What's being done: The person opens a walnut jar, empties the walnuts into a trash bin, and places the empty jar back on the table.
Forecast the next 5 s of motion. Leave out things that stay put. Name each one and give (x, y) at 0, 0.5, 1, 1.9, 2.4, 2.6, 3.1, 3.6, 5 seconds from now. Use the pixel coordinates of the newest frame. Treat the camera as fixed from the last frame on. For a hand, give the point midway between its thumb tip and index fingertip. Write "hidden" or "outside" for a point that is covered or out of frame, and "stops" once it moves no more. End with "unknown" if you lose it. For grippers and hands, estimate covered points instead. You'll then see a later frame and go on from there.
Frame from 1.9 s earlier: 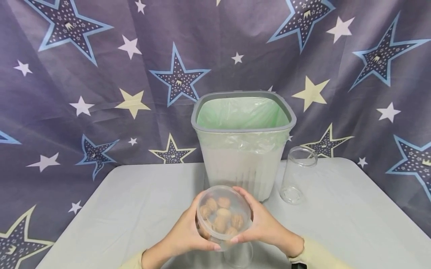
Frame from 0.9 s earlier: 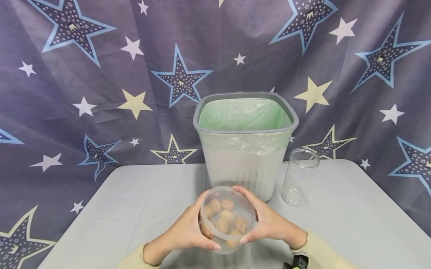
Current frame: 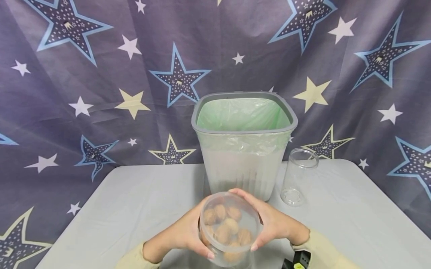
clear plastic walnut jar: (226, 235) (227, 234) (222, 215) (224, 211) (224, 210) (224, 210) (224, 210) (225, 213) (232, 231)
translucent round jar lid: (230, 221) (231, 219) (225, 201) (230, 201) (231, 201) (231, 202) (231, 200) (233, 205) (239, 219)
left hand: (215, 222) (215, 220) (212, 206) (218, 206) (218, 206) (218, 206) (220, 206) (219, 208) (222, 220)
right hand: (235, 217) (237, 213) (236, 205) (235, 203) (234, 202) (234, 203) (236, 202) (238, 205) (247, 212)

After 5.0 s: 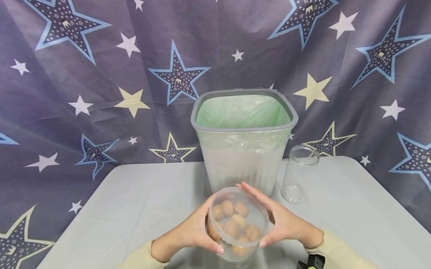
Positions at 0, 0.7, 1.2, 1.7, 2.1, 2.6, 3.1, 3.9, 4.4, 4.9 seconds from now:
clear plastic walnut jar: (232, 229) (224, 210) (222, 205) (223, 204) (223, 205) (225, 209) (226, 214) (229, 225) (229, 233) (225, 226)
translucent round jar lid: (239, 217) (228, 197) (228, 196) (228, 195) (229, 195) (231, 199) (233, 205) (235, 213) (236, 220) (230, 212)
left hand: (223, 218) (215, 203) (214, 201) (214, 199) (215, 201) (217, 204) (218, 209) (218, 215) (219, 222) (215, 214)
right hand: (247, 210) (239, 197) (233, 195) unknown

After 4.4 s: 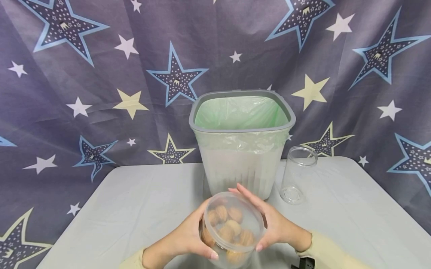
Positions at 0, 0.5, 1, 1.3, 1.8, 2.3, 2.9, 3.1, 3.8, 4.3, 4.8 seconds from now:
clear plastic walnut jar: (228, 234) (223, 227) (219, 214) (219, 214) (221, 214) (220, 215) (220, 219) (220, 220) (222, 224) (223, 227) (224, 230)
translucent round jar lid: (234, 221) (228, 213) (227, 204) (227, 204) (229, 206) (230, 208) (231, 211) (231, 213) (232, 215) (232, 217) (233, 220)
left hand: (217, 223) (213, 215) (213, 208) (213, 207) (215, 210) (215, 212) (216, 213) (216, 214) (216, 217) (216, 219) (216, 220)
right hand: (242, 212) (243, 205) (240, 205) (238, 208) (234, 210) (233, 210) (234, 212) (234, 213) (235, 215) stops

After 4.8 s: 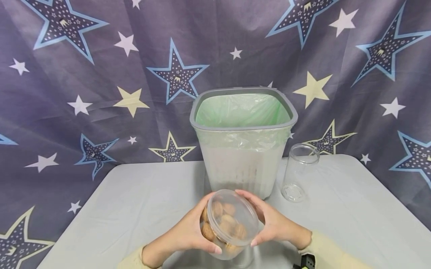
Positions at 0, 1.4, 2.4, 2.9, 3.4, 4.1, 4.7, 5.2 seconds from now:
clear plastic walnut jar: (225, 228) (226, 233) (219, 212) (218, 207) (218, 208) (218, 208) (217, 212) (220, 220)
translucent round jar lid: (234, 217) (233, 220) (226, 199) (225, 198) (226, 199) (226, 199) (226, 202) (229, 210)
left hand: (217, 218) (217, 220) (213, 204) (211, 203) (213, 204) (213, 203) (212, 207) (214, 213)
right hand: (238, 213) (242, 211) (236, 203) (235, 205) (233, 205) (233, 204) (234, 205) (239, 210)

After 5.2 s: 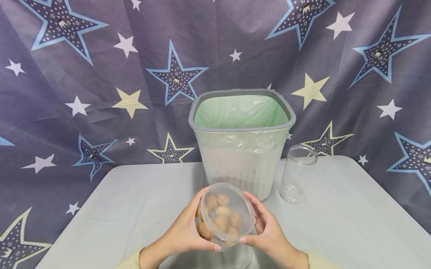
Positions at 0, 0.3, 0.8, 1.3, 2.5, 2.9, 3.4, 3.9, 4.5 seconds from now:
clear plastic walnut jar: (220, 221) (221, 226) (222, 232) (223, 235) (223, 231) (219, 217) (217, 212) stops
translucent round jar lid: (228, 211) (229, 215) (229, 220) (229, 223) (228, 219) (226, 205) stops
left hand: (213, 214) (213, 218) (212, 222) (212, 224) (212, 220) (211, 209) stops
right hand: (238, 212) (240, 214) (240, 215) (240, 215) (245, 205) (244, 200) (239, 204) (236, 206) (236, 205)

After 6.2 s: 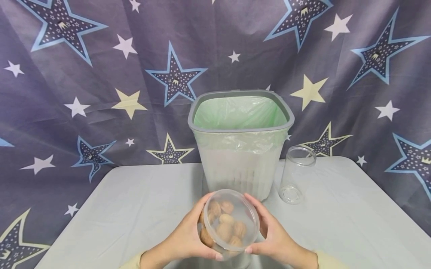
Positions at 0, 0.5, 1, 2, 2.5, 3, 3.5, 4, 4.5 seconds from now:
clear plastic walnut jar: (223, 227) (223, 234) (223, 238) (223, 239) (219, 222) stops
translucent round jar lid: (232, 220) (231, 223) (231, 226) (230, 227) (228, 213) stops
right hand: (241, 218) (240, 218) (240, 219) (244, 215) (241, 208) (236, 207) (233, 209) stops

